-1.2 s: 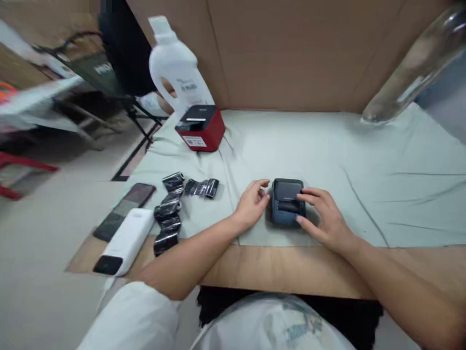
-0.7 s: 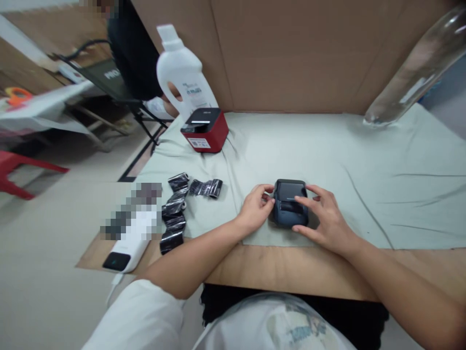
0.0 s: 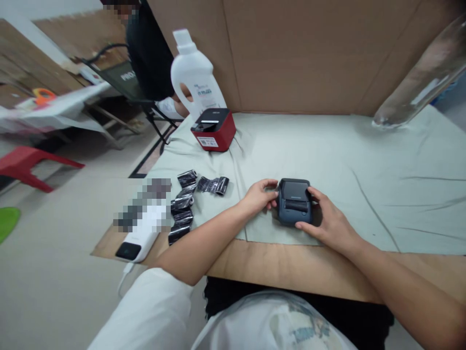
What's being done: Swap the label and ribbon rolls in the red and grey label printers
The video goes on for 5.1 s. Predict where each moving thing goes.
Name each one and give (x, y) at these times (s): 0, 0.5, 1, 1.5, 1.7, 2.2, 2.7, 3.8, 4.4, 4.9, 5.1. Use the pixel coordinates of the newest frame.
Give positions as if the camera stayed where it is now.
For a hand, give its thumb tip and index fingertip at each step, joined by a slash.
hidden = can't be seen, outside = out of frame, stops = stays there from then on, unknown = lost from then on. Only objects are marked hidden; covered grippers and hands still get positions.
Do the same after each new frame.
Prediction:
grey label printer: (295, 202) (295, 202) (295, 200) (295, 202) (294, 200) (296, 201) (284, 197) (294, 197) stops
white roll with black tail: hidden hidden hidden (295, 192) (295, 192) (297, 189) (278, 184) (295, 183) (257, 195) (210, 220) (210, 220)
black ribbon roll: (218, 186) (218, 186) (218, 186) (218, 186) (218, 186) (218, 186) (218, 186) (218, 186) (218, 186) (221, 184) (230, 181)
left hand: (277, 195)/(279, 184) (278, 196)/(285, 179) (278, 197)/(285, 180) (282, 189)/(287, 172) (284, 194)/(285, 173) (292, 192)/(294, 185) (270, 183)/(276, 182) (289, 186)/(296, 177) (255, 203)/(260, 193) (231, 189)/(226, 183) (233, 190)/(234, 175)
right hand: (298, 221)/(307, 188) (299, 220)/(295, 202) (295, 224)/(297, 193) (293, 223)/(309, 181) (293, 223)/(306, 183) (295, 223)/(306, 183) (292, 222)/(297, 189) (294, 218)/(302, 194) stops

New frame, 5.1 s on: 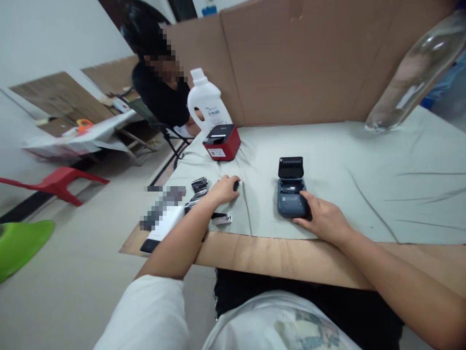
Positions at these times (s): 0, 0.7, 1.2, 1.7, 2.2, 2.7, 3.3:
black ribbon roll: (236, 186) (294, 190) (294, 190) (294, 192) (298, 203) (298, 203) (302, 200)
left hand: (239, 194)/(240, 180) (289, 188)/(295, 181) (288, 183)/(292, 179) (267, 169)/(274, 162) (288, 187)/(285, 174) (293, 193)/(290, 176) (290, 186)/(282, 177)
right hand: (296, 216)/(301, 193) (304, 209)/(297, 198) (302, 206)/(295, 198) (297, 213)/(292, 205) (308, 196)/(308, 184) (306, 197)/(309, 183) (296, 209)/(308, 183)

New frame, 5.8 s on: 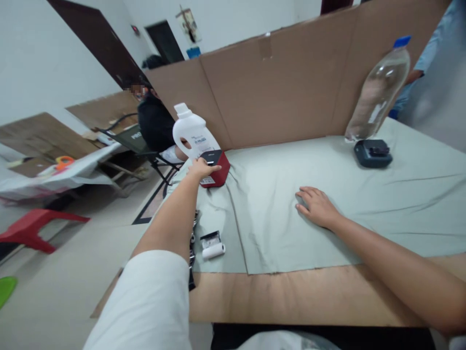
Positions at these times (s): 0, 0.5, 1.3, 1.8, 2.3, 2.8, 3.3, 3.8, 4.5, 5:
red label printer: (215, 168) (274, 179) (282, 202) (293, 204) (292, 205) (292, 205) (297, 208) (296, 210) (291, 210) (291, 210)
black ribbon roll with long tail: hidden hidden hidden hidden hidden (289, 200) (293, 197) (288, 197) (211, 223) (211, 223)
black ribbon roll: (191, 219) (191, 219) (191, 219) (191, 219) (191, 219) (191, 219) (191, 219) (191, 219) (191, 213) (197, 192)
left hand: (223, 167)/(209, 165) (279, 172)/(265, 171) (252, 184)/(266, 180) (271, 205)/(268, 186) (271, 208)/(266, 184) (270, 206)/(268, 187) (291, 198)/(298, 193) (276, 196)/(284, 187) (192, 218)/(198, 209) (199, 197)/(197, 182)
right hand: (298, 205)/(297, 194) (300, 210)/(299, 202) (289, 234)/(303, 186) (295, 230)/(298, 194) (296, 228)/(287, 225) (296, 233)/(289, 221) (318, 209)/(310, 189) (318, 209)/(309, 190) (316, 209)/(306, 193) (315, 208)/(303, 195)

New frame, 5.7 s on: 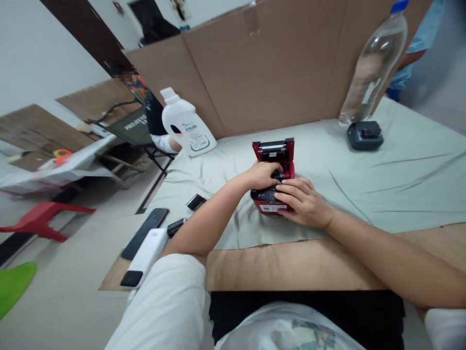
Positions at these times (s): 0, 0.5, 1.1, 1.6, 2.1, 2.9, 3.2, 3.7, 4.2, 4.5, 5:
red label printer: (275, 185) (275, 183) (273, 184) (273, 182) (274, 184) (274, 185) (276, 182) (208, 153) (200, 155) stops
left hand: (278, 181)/(283, 173) (266, 156)/(265, 140) (260, 190)/(266, 179) (261, 190)/(265, 181) (261, 189)/(265, 182) (252, 172)/(262, 175) (262, 177)/(266, 169) (198, 145)/(203, 145) (186, 148)/(184, 147) (246, 171)/(244, 164) (275, 217)/(268, 198)
right hand: (280, 210)/(273, 199) (278, 208)/(273, 196) (279, 207)/(276, 187) (277, 209)/(280, 177) (276, 210)/(280, 177) (298, 179)/(292, 171) (301, 181)/(293, 167) (277, 209)/(275, 192) (278, 210)/(275, 194) (277, 211)/(275, 194) (293, 228)/(286, 210)

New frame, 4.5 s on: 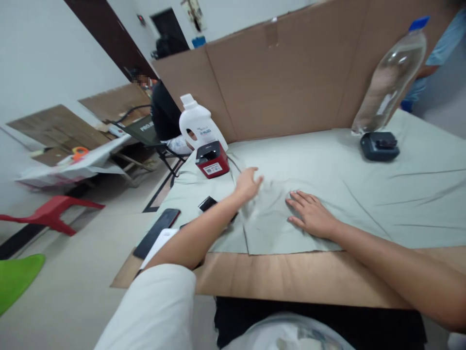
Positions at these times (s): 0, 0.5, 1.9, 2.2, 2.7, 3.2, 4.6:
grey label printer: (379, 147) (379, 147) (280, 204) (290, 211) (293, 216) (293, 218) (293, 224)
black ribbon roll: hidden hidden (286, 212) (292, 222) (295, 227) (295, 228) (293, 222)
left hand: (258, 176)/(256, 169) (286, 224)/(279, 204) (279, 207)/(262, 186) (286, 217)/(272, 188) (277, 213)/(277, 193) (279, 214)/(276, 196) (273, 213)/(278, 205)
right hand: (289, 218)/(286, 201) (306, 236)/(298, 217) (287, 228)/(286, 204) (303, 212)/(305, 193) (297, 223)/(302, 197) (306, 214)/(302, 196) (307, 202)/(308, 210)

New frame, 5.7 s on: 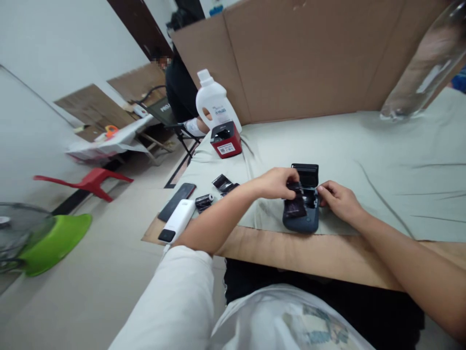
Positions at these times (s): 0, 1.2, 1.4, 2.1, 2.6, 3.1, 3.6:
white roll with black tail: hidden (240, 201) (271, 210) (301, 192) stops
black ribbon roll: (295, 194) hidden hidden (223, 208) stops
left hand: (289, 195)/(295, 186) (238, 206)/(243, 202) (266, 217)/(282, 208) (304, 196)/(302, 190) (298, 193)/(300, 189) (297, 193)/(298, 194) (283, 174)/(287, 164)
right hand: (317, 187)/(317, 193) (314, 189)/(316, 193) (315, 188)/(316, 191) (312, 204)/(305, 204) (311, 208)/(305, 208) (309, 208)/(304, 208) (306, 211)/(306, 211)

